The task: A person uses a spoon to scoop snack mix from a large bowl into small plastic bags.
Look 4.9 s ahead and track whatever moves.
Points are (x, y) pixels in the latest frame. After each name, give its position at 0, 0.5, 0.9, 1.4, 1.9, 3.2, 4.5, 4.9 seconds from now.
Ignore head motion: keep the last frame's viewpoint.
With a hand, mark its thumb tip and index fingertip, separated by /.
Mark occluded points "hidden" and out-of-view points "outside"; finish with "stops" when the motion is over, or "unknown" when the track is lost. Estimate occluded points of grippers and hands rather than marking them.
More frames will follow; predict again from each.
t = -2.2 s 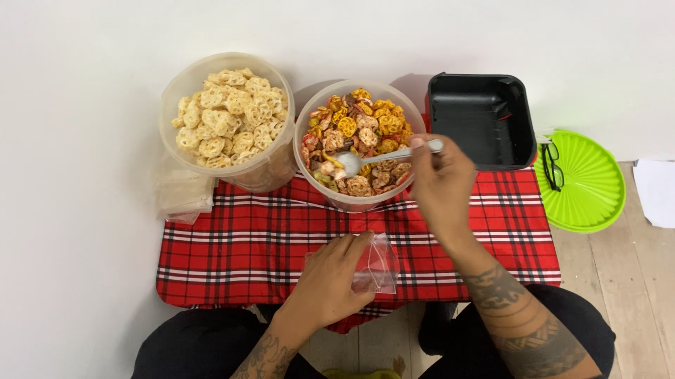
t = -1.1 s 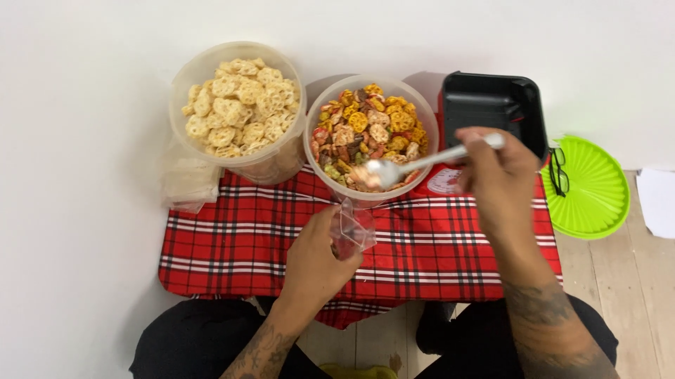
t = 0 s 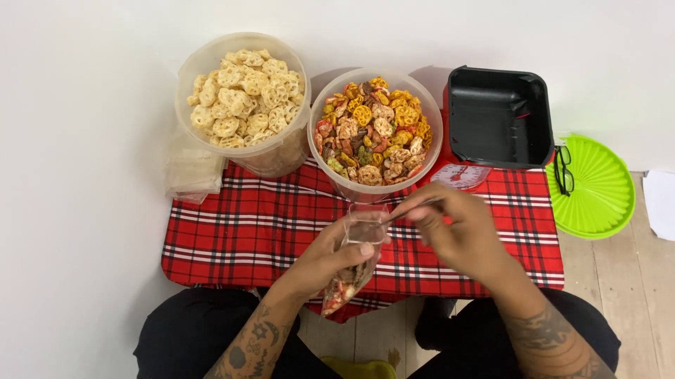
metal spoon: (394, 217) (415, 202) (410, 202) (394, 229) (404, 228) (384, 182) stops
small clear plastic bag of snack mix: (352, 261) (353, 260) (352, 261) (352, 259) (357, 261) (376, 303) (551, 106) (526, 141)
left hand: (370, 247)/(384, 214) (371, 250)/(382, 208) (371, 249)/(381, 207) (375, 252)/(381, 209) (380, 256)/(386, 211) (354, 296)/(405, 222) (573, 98)/(510, 58) (441, 84)/(415, 69)
right hand: (411, 204)/(400, 206) (452, 187)/(438, 187) (446, 191)/(431, 191) (406, 220)/(393, 227) (421, 226)/(410, 228) (494, 231)/(472, 218) (555, 134)/(535, 115) (594, 130)/(571, 123)

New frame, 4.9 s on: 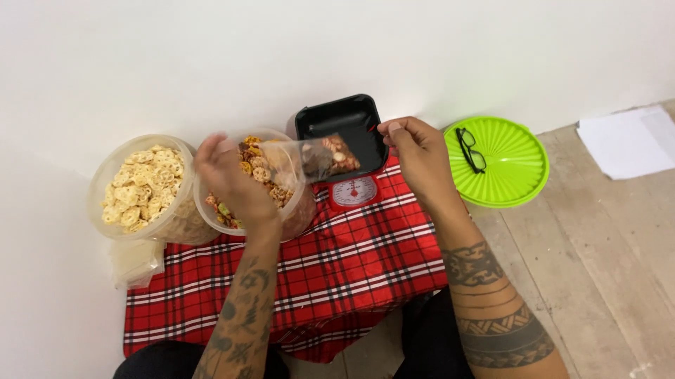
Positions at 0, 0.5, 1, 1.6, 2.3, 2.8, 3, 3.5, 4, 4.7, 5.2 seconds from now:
metal spoon: (263, 221) (263, 221) (263, 221) (263, 221) (263, 221) (263, 221) (270, 223) (261, 201) (255, 185) (231, 191) (263, 185)
small clear plastic bag of snack mix: (316, 158) (316, 158) (316, 158) (345, 119) (232, 254) (140, 277) (128, 273) (149, 258) (162, 257) (178, 253) (180, 255)
left hand: (227, 141)/(217, 134) (238, 172)/(220, 168) (312, 184)/(259, 150) (357, 143)/(326, 103) (264, 277)/(245, 208) (158, 275)/(159, 232) (133, 263)/(133, 235) (165, 239)/(154, 215) (188, 249)/(166, 219) (195, 238)/(186, 223) (203, 240)/(194, 226)
right hand: (395, 127)/(380, 126) (380, 140)/(371, 133) (371, 151)/(365, 137) (348, 139)/(348, 115) (266, 325)/(242, 225) (259, 259)/(259, 211) (289, 230)/(275, 215) (265, 204)/(265, 195) (266, 180)/(258, 175) (242, 195)/(234, 188) (280, 180)/(273, 173)

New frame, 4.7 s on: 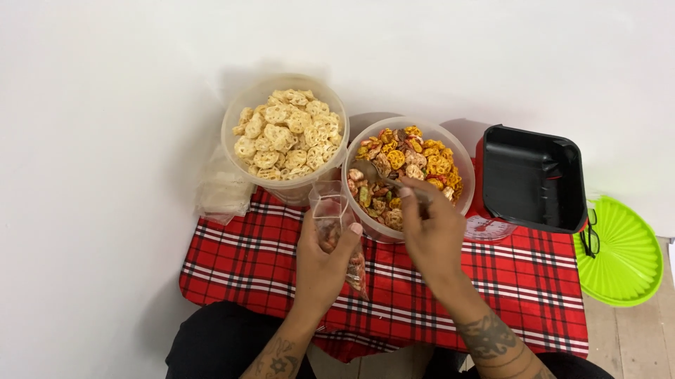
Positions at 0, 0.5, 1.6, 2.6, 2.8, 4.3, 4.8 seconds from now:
metal spoon: (390, 181) (433, 192) (426, 209) (440, 200) (427, 211) (454, 206) (462, 213)
small clear plastic bag of snack mix: (339, 234) (346, 239) (352, 243) (340, 242) (325, 235) (351, 246) (370, 248)
left hand: (360, 225)/(333, 196) (372, 233)/(346, 204) (382, 245)/(353, 214) (368, 241)/(344, 211) (356, 233)/(330, 206) (380, 251)/(350, 213) (385, 267)/(361, 221)
right hand: (406, 193)/(400, 181) (463, 199)/(456, 186) (454, 208)/(443, 203) (471, 200)/(458, 193) (449, 211)/(438, 205) (485, 198)/(471, 196) (494, 200)/(479, 200)

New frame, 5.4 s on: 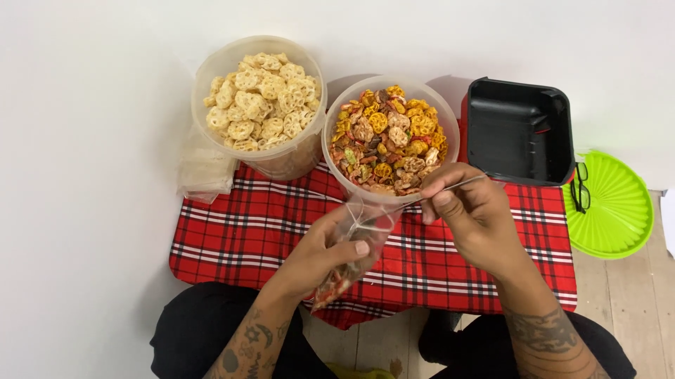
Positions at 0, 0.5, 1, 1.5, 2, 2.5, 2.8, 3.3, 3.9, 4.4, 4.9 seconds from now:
metal spoon: (418, 200) (428, 192) (421, 195) (394, 209) (462, 156) (443, 163) (449, 170) (445, 160) (452, 163) (451, 161) (465, 149)
small clear plastic bag of snack mix: (351, 253) (358, 255) (357, 253) (358, 235) (362, 228) (360, 232) (362, 232) (364, 230) (362, 228) stops
left hand: (365, 247)/(382, 213) (360, 245)/(390, 228) (382, 255)/(394, 225) (377, 255)/(379, 216) (376, 255)/(375, 217) (372, 252)/(367, 213) (373, 253)/(367, 214) (375, 252)/(368, 210) (377, 250)/(364, 207) (373, 251)/(363, 205) (370, 250)/(360, 205)
right hand: (437, 189)/(424, 196) (453, 179)/(439, 187) (442, 184)/(429, 186) (405, 208)/(399, 201) (490, 152)/(480, 146) (457, 163)/(450, 158) (458, 174)/(450, 178) (455, 164)/(444, 163) (466, 167)/(448, 173) (472, 151)/(464, 156) (497, 143)/(485, 140)

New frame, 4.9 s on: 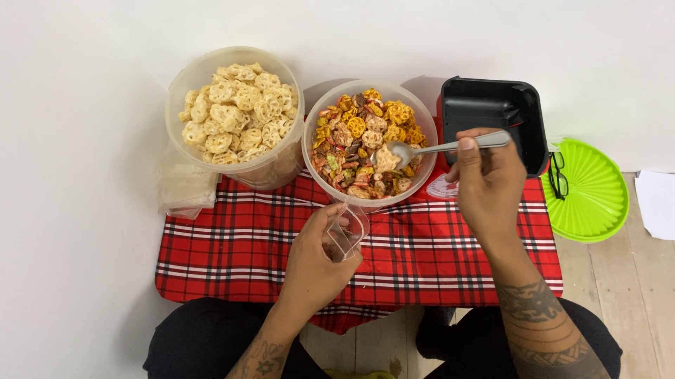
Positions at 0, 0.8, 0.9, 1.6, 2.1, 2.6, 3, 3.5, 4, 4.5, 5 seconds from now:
metal spoon: (443, 147) (406, 166) (404, 166) (427, 156) (444, 160) (373, 232) (392, 214) (406, 201) (397, 206) (434, 180) (407, 211)
small clear plastic bag of snack mix: (343, 234) (339, 233) (338, 233) (341, 232) (346, 230) (351, 233) (353, 262) (354, 263) (364, 252) (359, 221) (361, 222)
left hand: (358, 255)/(345, 211) (350, 251)/(338, 204) (349, 253)/(337, 205) (353, 251)/(338, 203) (363, 252)/(345, 208) (375, 252)/(356, 213) (369, 244)/(376, 229) (363, 247)/(376, 231) (369, 257)/(374, 215) (380, 252)/(367, 224) (382, 256)/(363, 221)
right hand: (473, 140)/(462, 138) (419, 160)/(411, 161) (421, 161)/(412, 161) (451, 148)/(441, 148) (473, 146)/(461, 145) (376, 231)/(368, 227) (405, 203)/(399, 208) (429, 191)/(417, 192) (418, 182)/(407, 184) (460, 177)/(450, 178) (410, 203)/(399, 207)

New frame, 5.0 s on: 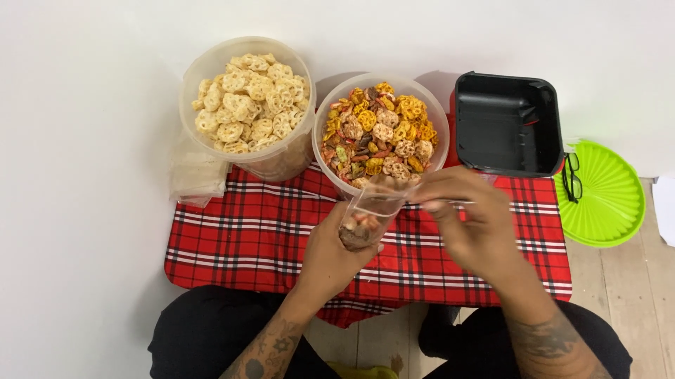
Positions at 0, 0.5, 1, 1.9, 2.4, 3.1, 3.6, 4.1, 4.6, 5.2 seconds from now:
metal spoon: (417, 204) (395, 215) (429, 188) (390, 183) (416, 197) (416, 197) (416, 197) (416, 197) (416, 197) hidden
small clear plastic bag of snack mix: (369, 216) (365, 221) (367, 218) (331, 190) (336, 220) (578, 102) (541, 98) (531, 112) (538, 112) (530, 103)
left hand: (389, 250)/(371, 214) (380, 247)/(364, 209) (385, 245)/(373, 206) (358, 217)/(332, 171) (361, 240)/(340, 198) (650, 140)/(571, 125) (538, 122)/(472, 77) (543, 116)/(473, 82) (585, 80)/(488, 86) (593, 130)/(525, 74)
right hand: (420, 197)/(408, 200) (405, 205)/(395, 213) (450, 184)/(436, 187) (404, 185)/(392, 181) (449, 232)/(439, 176) (592, 149)/(581, 118) (543, 130)/(581, 100) (570, 120)/(588, 105) (586, 99)/(565, 87) (562, 175)/(565, 120)

